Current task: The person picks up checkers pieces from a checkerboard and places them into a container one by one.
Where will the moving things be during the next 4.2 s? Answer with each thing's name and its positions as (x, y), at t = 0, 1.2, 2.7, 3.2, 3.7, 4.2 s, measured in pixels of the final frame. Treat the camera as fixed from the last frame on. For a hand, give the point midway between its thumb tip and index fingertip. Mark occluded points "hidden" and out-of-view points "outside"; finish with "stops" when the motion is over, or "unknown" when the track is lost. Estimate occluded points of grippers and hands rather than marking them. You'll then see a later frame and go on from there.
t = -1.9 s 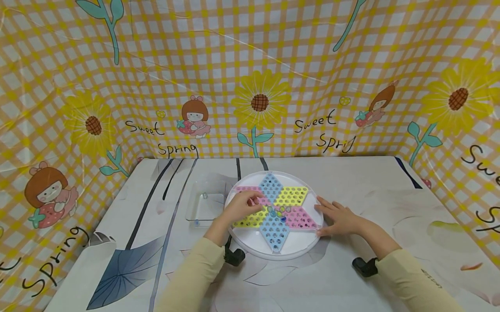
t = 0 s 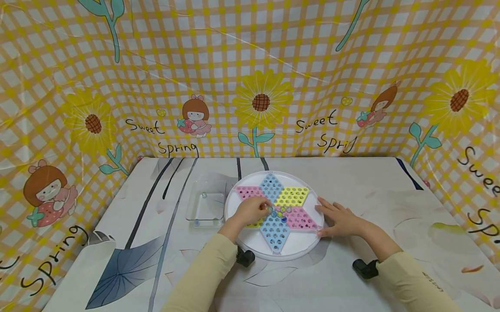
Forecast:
clear greenish glass marble: (270, 208) (268, 206) (240, 190) (229, 188) (220, 187) (210, 187)
left hand: (284, 209) (281, 206) (255, 192) (244, 189) (235, 187) (226, 187)

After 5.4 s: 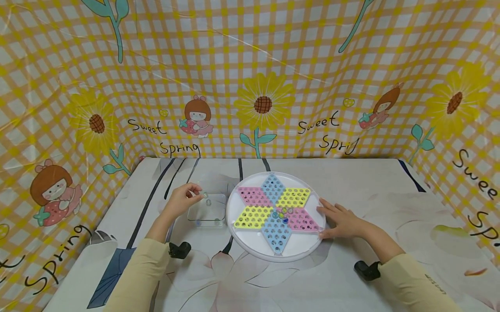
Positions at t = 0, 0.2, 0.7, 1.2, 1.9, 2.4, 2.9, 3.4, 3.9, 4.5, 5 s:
left hand: (216, 193) (217, 193) (226, 193) (241, 194) (259, 199) (269, 202) (280, 207) (288, 211) stops

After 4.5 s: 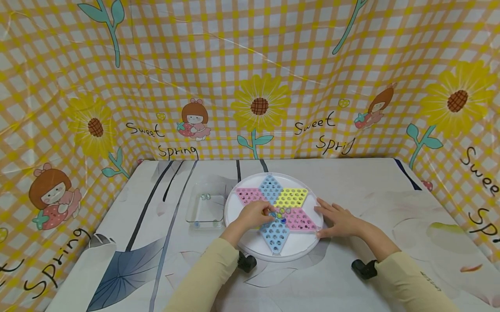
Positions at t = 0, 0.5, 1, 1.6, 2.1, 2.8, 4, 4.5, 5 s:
light blue glass marble: (273, 214) (272, 214) (272, 211) (269, 205) (260, 201) (248, 193) (228, 190) (222, 189) (214, 191)
left hand: (287, 215) (287, 215) (286, 212) (282, 207) (275, 202) (263, 195) (243, 191) (237, 190) (230, 191)

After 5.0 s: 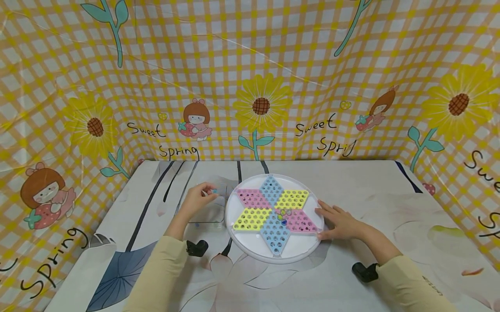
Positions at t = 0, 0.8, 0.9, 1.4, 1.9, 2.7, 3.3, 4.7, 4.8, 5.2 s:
left hand: (231, 192) (229, 192) (231, 192) (243, 193) (253, 193) (269, 198) (280, 203) (299, 222) stops

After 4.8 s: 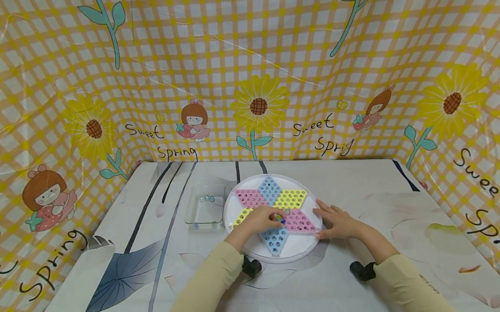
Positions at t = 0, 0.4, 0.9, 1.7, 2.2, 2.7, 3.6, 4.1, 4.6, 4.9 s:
dark blue glass marble: (283, 222) (282, 222) (282, 221) (279, 216) (274, 212) (266, 207) (246, 201) (237, 198) (224, 196) (217, 197)
left hand: (297, 221) (297, 221) (297, 221) (294, 216) (288, 213) (280, 208) (262, 201) (252, 198) (240, 197) (232, 197)

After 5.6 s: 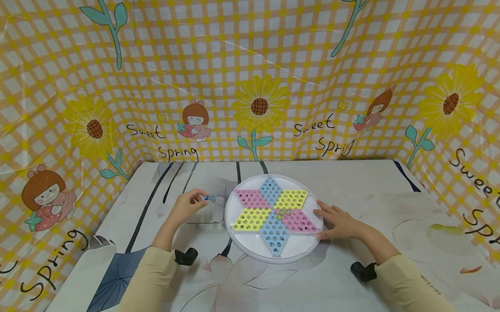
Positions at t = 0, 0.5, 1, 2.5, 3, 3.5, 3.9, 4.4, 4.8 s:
left hand: (222, 199) (219, 199) (222, 196) (275, 203) (287, 210) (293, 216) stops

